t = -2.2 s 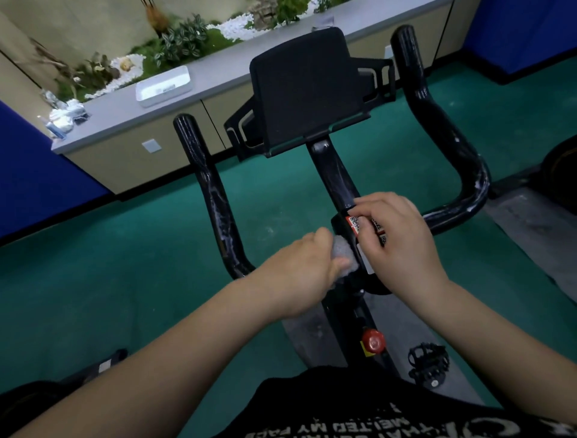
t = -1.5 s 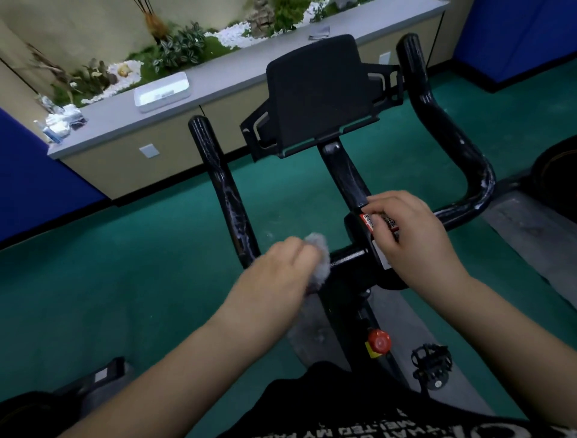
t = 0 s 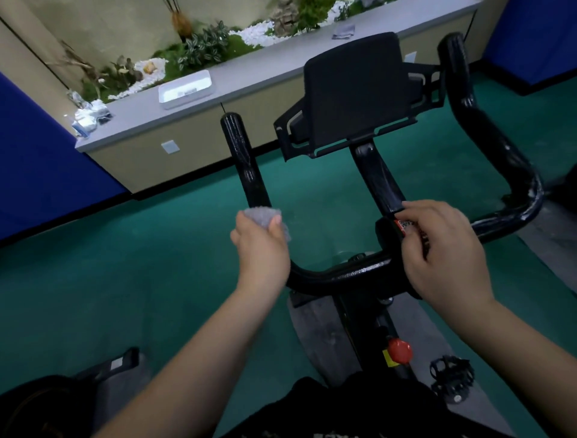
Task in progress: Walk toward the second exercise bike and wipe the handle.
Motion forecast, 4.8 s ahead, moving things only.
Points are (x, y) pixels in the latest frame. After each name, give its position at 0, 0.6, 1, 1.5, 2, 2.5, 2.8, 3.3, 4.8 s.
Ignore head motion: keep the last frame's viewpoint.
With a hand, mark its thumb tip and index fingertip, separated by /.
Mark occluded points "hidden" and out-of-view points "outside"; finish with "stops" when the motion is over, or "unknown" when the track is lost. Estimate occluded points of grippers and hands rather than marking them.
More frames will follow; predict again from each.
grey cleaning cloth: (267, 220) (237, 134) (246, 156) (240, 162) (242, 142) (307, 265) (287, 241) (387, 260) (414, 191)
left hand: (271, 214)/(256, 214) (247, 132)/(228, 131) (253, 152)/(246, 154) (246, 159)/(237, 152) (253, 178)/(247, 137) (324, 272)/(310, 266) (305, 259)/(292, 252) (396, 271)/(380, 245) (404, 185)/(418, 182)
right hand: (411, 229)/(398, 219) (402, 224)/(399, 215) (402, 222)/(398, 213) (407, 227)/(400, 217) (406, 228)/(400, 218) (405, 231)/(398, 220) (408, 231)/(400, 220) (429, 234)/(412, 224) (420, 231)/(418, 227)

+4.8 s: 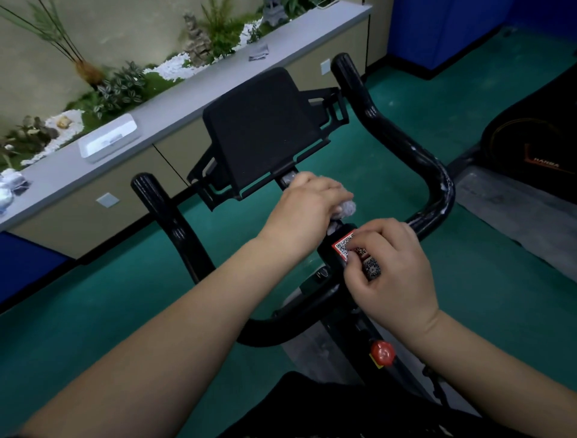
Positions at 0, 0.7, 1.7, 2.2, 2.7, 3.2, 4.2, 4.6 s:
grey cleaning cloth: (343, 209) (328, 211) (308, 181) (306, 185) (347, 238) (402, 233) (421, 220) (390, 235)
left hand: (333, 207)/(345, 199) (316, 238)/(332, 224) (298, 200)/(308, 170) (301, 207)/(306, 185) (357, 261)/(348, 213) (332, 291)/(328, 273) (327, 293)/(320, 287) (327, 294)/(319, 287)
right hand: (356, 250)/(354, 246) (354, 254)/(352, 245) (355, 253)/(353, 245) (355, 252)/(353, 244) (359, 214)/(362, 225) (417, 210)/(410, 195) (420, 212)/(410, 201) (391, 241)/(379, 224)

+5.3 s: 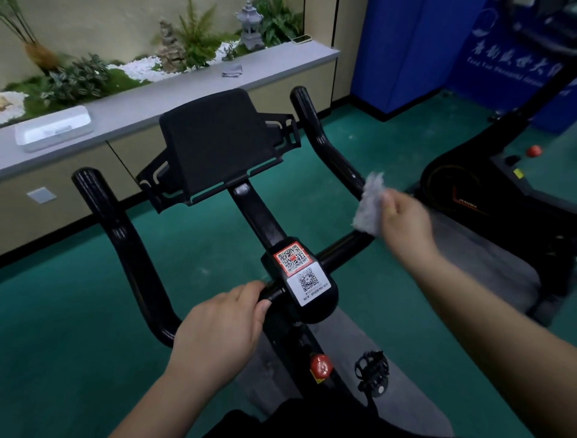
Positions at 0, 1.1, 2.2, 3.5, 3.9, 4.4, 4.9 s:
grey cleaning cloth: (370, 205) (326, 155) (331, 160) (341, 251) (370, 267) (311, 244) (331, 234)
left hand: (266, 301)/(261, 296) (268, 299)/(261, 292) (269, 298)/(258, 303) (267, 302)/(253, 308) stops
right hand: (387, 192)/(382, 204) (323, 153)/(334, 153) (326, 154)/(339, 153) (330, 230)/(336, 247) (361, 253)/(369, 247) (314, 248)/(317, 236) (333, 234)/(341, 234)

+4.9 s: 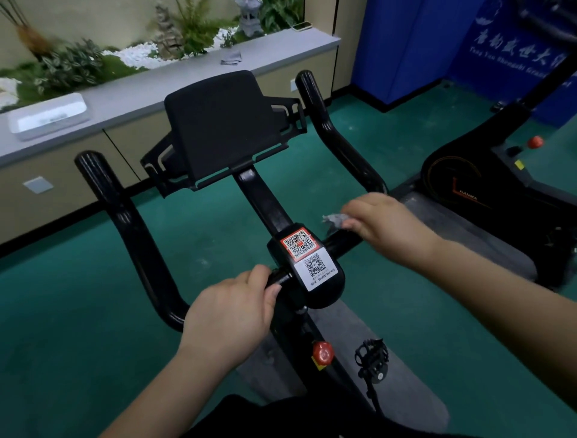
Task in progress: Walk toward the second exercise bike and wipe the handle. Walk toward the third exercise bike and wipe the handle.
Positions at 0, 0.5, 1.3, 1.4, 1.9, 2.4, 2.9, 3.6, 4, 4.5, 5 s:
grey cleaning cloth: (337, 220) (338, 183) (366, 186) (369, 193) (405, 386) outside hidden hidden hidden hidden outside
left hand: (274, 286)/(260, 290) (275, 284)/(260, 287) (277, 284)/(263, 285) (277, 285)/(266, 283) (269, 339)/(281, 302) outside unknown
right hand: (340, 220)/(347, 221) (337, 189)/(337, 183) (367, 203)/(361, 189) (369, 212)/(364, 195) (409, 373)/(410, 358) outside unknown

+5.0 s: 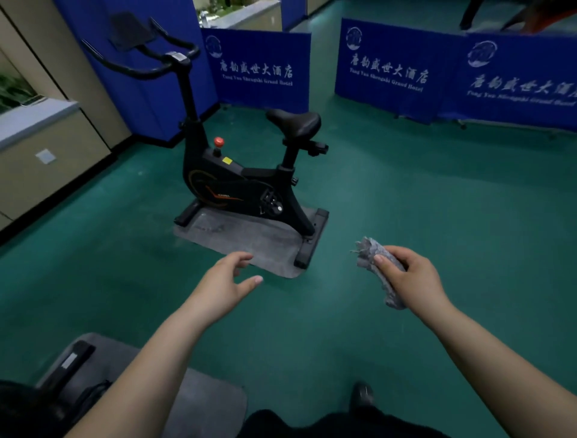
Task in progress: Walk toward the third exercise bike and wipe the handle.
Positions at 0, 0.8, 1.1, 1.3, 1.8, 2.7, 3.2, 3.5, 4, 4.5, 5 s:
grey cleaning cloth: (380, 266) (273, 138) (239, 122) (225, 109) (201, 81) (163, 62) (164, 63) (173, 62) (172, 64) stops
left hand: (261, 278)/(251, 255) (221, 173)/(210, 163) (190, 153)/(181, 145) (178, 133)/(171, 126) (163, 104)/(156, 98) (161, 58)/(157, 62) (165, 63)/(161, 62) (174, 59)/(167, 59) (175, 65)/(166, 62) (174, 66)/(166, 63) (166, 70)/(163, 65)
right hand: (376, 256)/(374, 252) (270, 134)/(267, 132) (234, 118)/(233, 117) (222, 105)/(220, 104) (199, 79)/(195, 76) (172, 51)/(169, 50) (173, 52)/(170, 53) stops

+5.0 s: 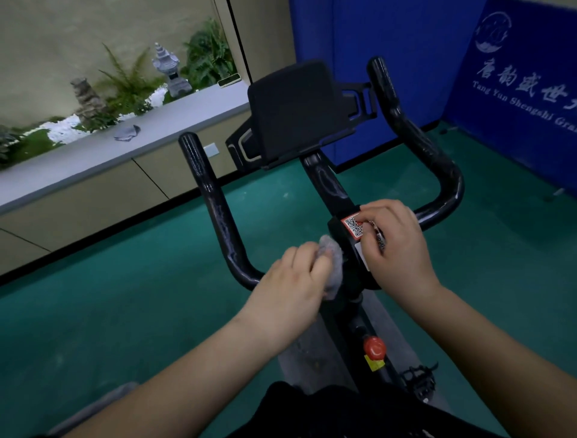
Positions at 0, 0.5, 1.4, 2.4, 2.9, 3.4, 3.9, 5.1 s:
grey cleaning cloth: (330, 266) (228, 275) (218, 195) (198, 148) (192, 132) (195, 132) (197, 136) (223, 227)
left hand: (314, 284)/(319, 252) (230, 279)/(214, 271) (223, 201)/(203, 201) (206, 152)/(184, 143) (199, 127)/(187, 125) (194, 122)/(188, 123) (202, 137)/(182, 130) (214, 221)/(201, 197)
right hand: (368, 224)/(359, 219) (351, 222)/(349, 218) (353, 223)/(353, 217) (350, 224)/(351, 217) (350, 224)/(354, 219) (346, 229)/(354, 221) stops

